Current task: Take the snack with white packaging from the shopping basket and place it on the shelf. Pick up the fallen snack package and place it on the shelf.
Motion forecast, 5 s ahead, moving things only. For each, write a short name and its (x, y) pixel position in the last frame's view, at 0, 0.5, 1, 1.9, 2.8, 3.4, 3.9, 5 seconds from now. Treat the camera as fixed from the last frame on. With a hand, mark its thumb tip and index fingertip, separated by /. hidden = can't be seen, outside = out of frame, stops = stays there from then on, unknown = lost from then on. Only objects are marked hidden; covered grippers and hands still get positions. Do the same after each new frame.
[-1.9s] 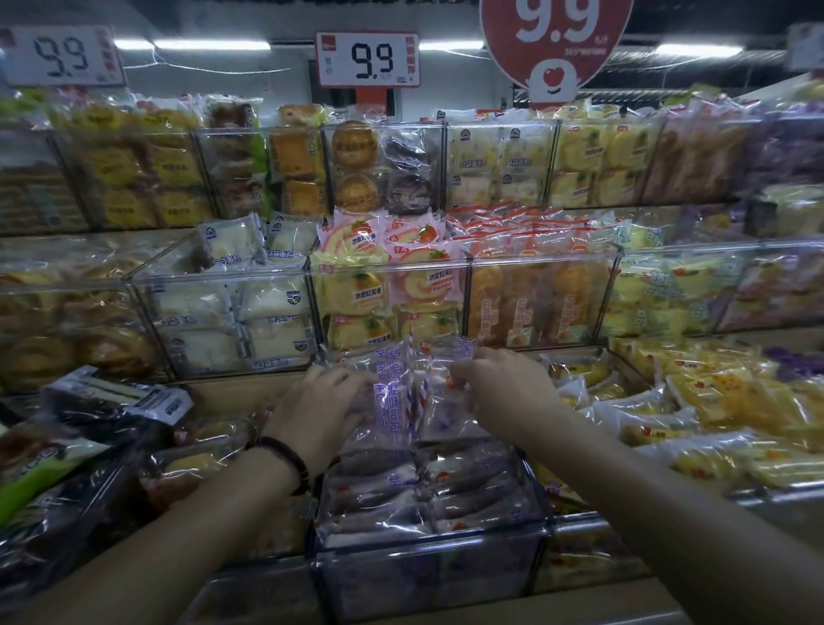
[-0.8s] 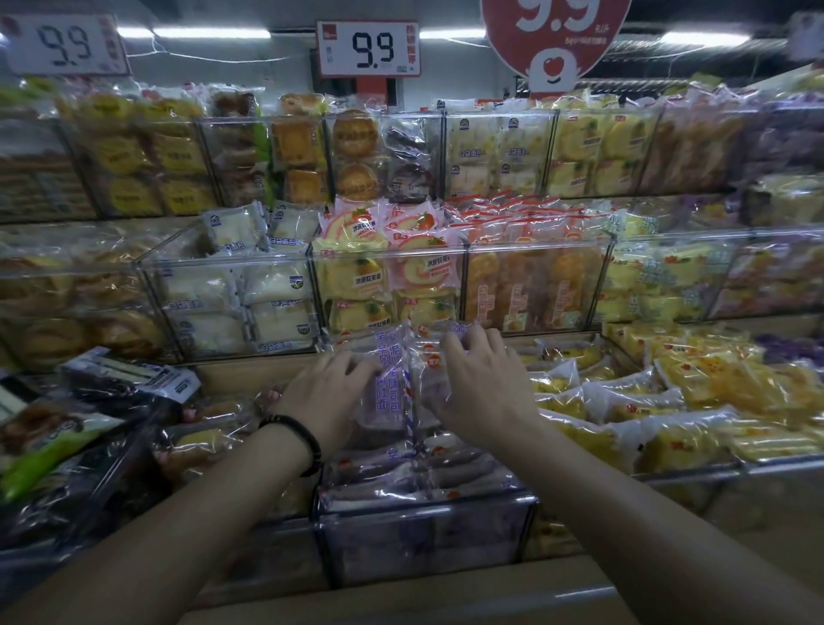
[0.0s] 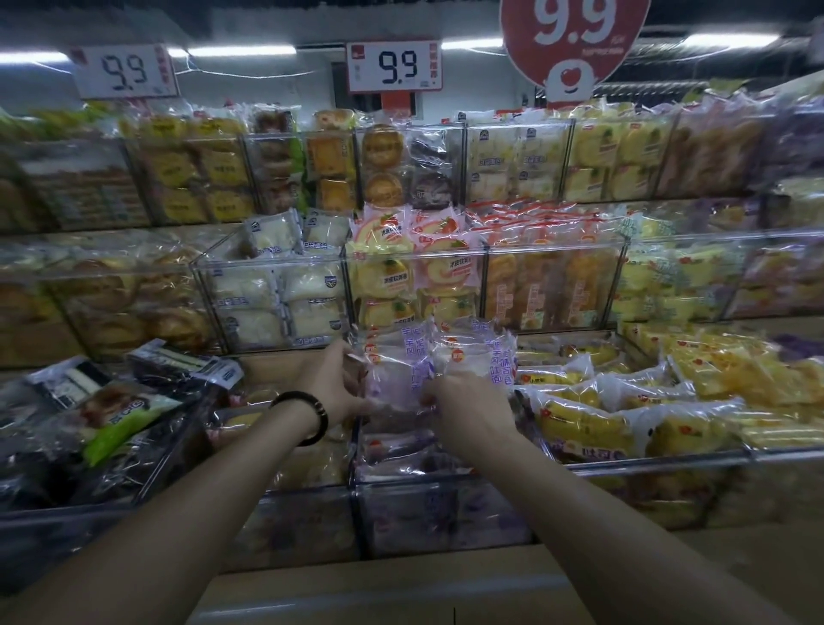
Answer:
white and purple snack package: hidden hidden hidden outside outside outside outside (354, 490)
left hand: (382, 410)/(361, 365) (398, 389)/(373, 368) (383, 383)/(362, 376) outside outside outside outside (315, 482)/(326, 444)
right hand: (436, 411)/(424, 398) (430, 406)/(417, 385) (439, 408)/(431, 398) outside outside outside outside (395, 451)/(414, 468)

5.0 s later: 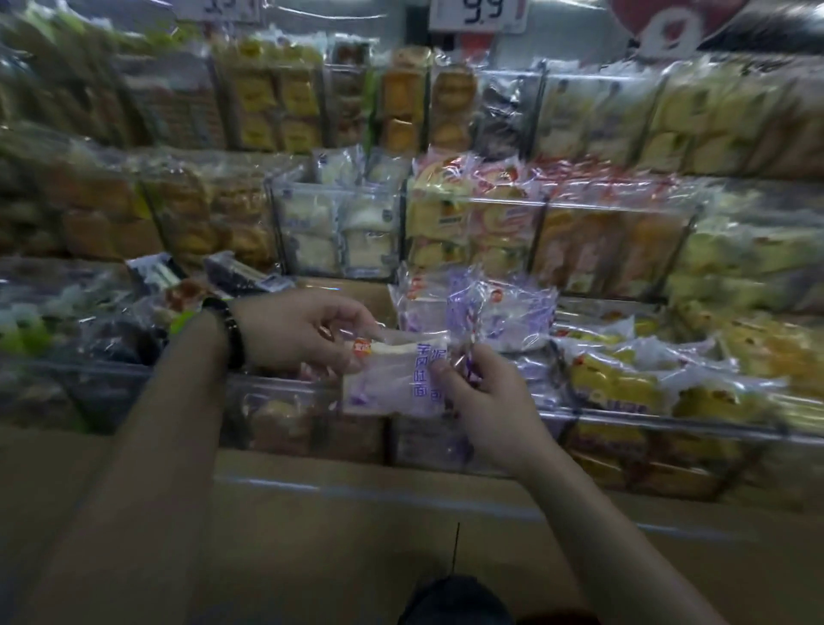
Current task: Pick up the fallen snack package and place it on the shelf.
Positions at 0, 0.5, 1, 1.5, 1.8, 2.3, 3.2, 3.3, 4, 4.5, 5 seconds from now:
white and purple snack package: (397, 376) (448, 322) (439, 341) (434, 335) (506, 338) stops
left hand: (362, 370)/(373, 345) (422, 306)/(436, 288) (408, 323)/(409, 312) (402, 311)/(408, 303) (429, 296)/(432, 278) (603, 284)/(596, 277) (609, 321)/(613, 316) (607, 320)/(605, 319) (606, 332)/(594, 326) (599, 329)/(593, 319) (613, 319)/(609, 313)
right hand: (435, 357)/(448, 377) (482, 302)/(489, 312) (463, 320)/(479, 317) (479, 330)/(491, 309) (583, 319)/(582, 310) (683, 309)/(681, 306) (643, 337)/(635, 339) (642, 340)/(632, 341) (651, 342)/(628, 332) (635, 323)/(624, 316) (641, 338)/(619, 323)

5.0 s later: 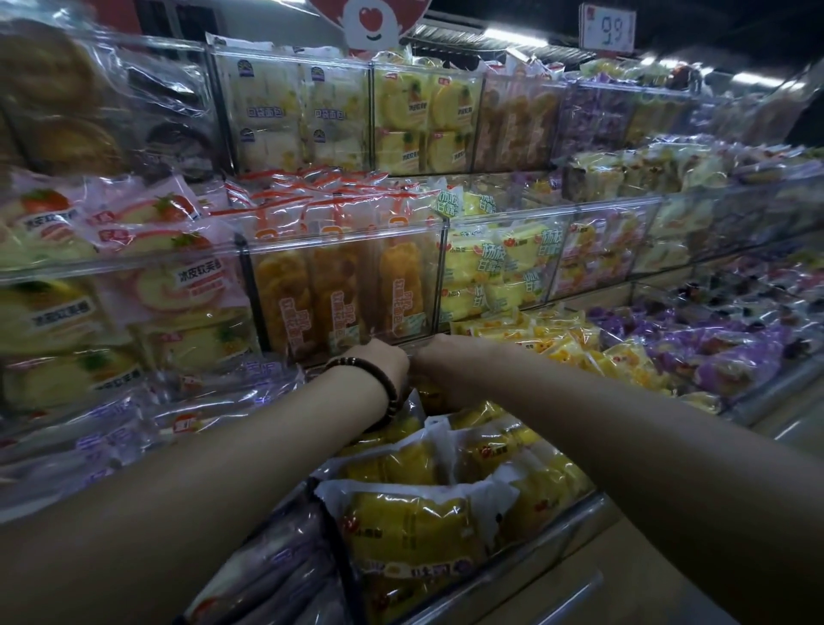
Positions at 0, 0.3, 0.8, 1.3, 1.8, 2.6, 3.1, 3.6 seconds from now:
left hand: (396, 384)/(392, 371) (393, 386)/(394, 367) (393, 421)/(399, 423) (385, 399)/(388, 391) (387, 405)/(389, 387) (381, 410)/(406, 393) (419, 463)/(427, 423) (431, 483)/(427, 434)
right hand: (435, 394)/(407, 378) (480, 380)/(448, 374) (475, 411)/(438, 416) (459, 416)/(437, 385) (448, 397)/(428, 382) (457, 401)/(427, 383) (524, 437)/(469, 419) (494, 440)/(459, 426)

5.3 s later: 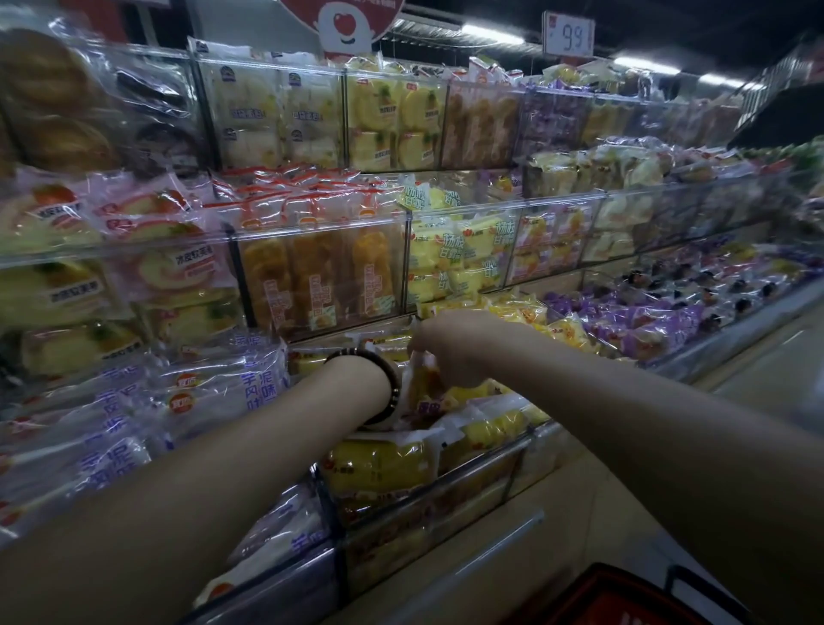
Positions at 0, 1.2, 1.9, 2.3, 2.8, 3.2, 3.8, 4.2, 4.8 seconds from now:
yellow cake pack with white edges: (380, 466) (380, 466) (394, 456) (394, 447) (396, 438) (390, 443) (387, 440) (391, 444) (390, 431)
left hand: (374, 406)/(383, 367) (381, 419)/(376, 387) (426, 460)/(425, 415) (398, 423)/(391, 422) (419, 423)/(411, 392) (398, 445)/(417, 403) (405, 447)/(408, 404) (409, 433)/(407, 401) (418, 442)/(409, 388)
right hand: (444, 375)/(415, 353) (426, 389)/(417, 366) (471, 426)/(438, 391) (483, 391)/(448, 377) (457, 425)/(431, 382) (450, 412)/(425, 398) (451, 408)/(411, 382) (460, 409)/(461, 383) (463, 422)/(464, 388)

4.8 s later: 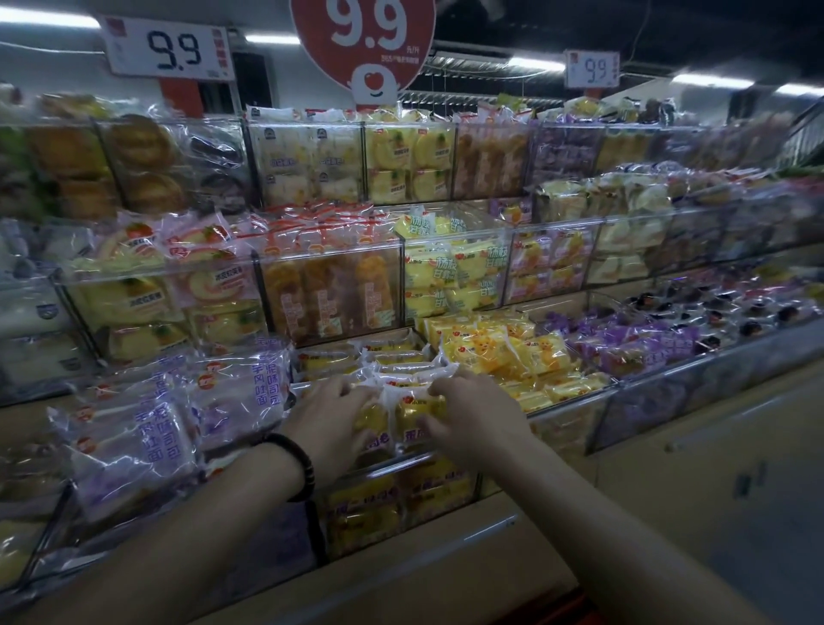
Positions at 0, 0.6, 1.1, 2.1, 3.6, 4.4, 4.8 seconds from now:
left hand: (380, 427)/(380, 384) (499, 330)/(489, 314) (501, 364)/(473, 348) (504, 366)/(482, 334) (452, 341)/(460, 328) (439, 338)/(443, 331) (496, 342)/(474, 338)
right hand: (418, 413)/(426, 387) (549, 347)/(531, 321) (538, 361)/(517, 338) (516, 344)/(503, 327) (491, 314)/(478, 309) (514, 329)/(500, 329) (513, 325)/(495, 317)

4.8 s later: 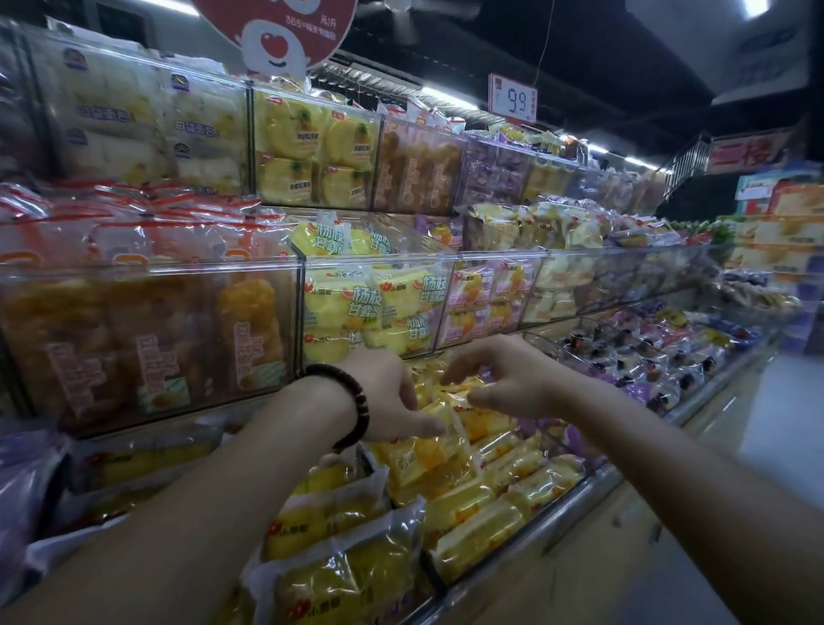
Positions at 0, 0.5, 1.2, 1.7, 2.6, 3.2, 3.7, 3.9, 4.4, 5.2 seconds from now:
small yellow-orange snack pack: (422, 445) (409, 415) (419, 431) (406, 436) (406, 436) hidden hidden hidden hidden hidden
left hand: (446, 426)/(409, 412) (396, 439)/(399, 387) (398, 446)/(396, 409) (433, 427)/(397, 400) (506, 348)/(502, 344) (551, 323)/(536, 321) (546, 298)/(526, 305) (538, 321)/(518, 323) (501, 369)/(484, 368) (482, 377)/(471, 381)
right hand: (464, 392)/(438, 378) (430, 416)/(422, 396) (439, 431)/(418, 392) (617, 411)/(608, 395) (547, 353)/(541, 350) (600, 304)/(592, 306) (615, 290)/(607, 291) (587, 307)/(578, 307) (518, 363)/(495, 363) (513, 369)/(507, 369)

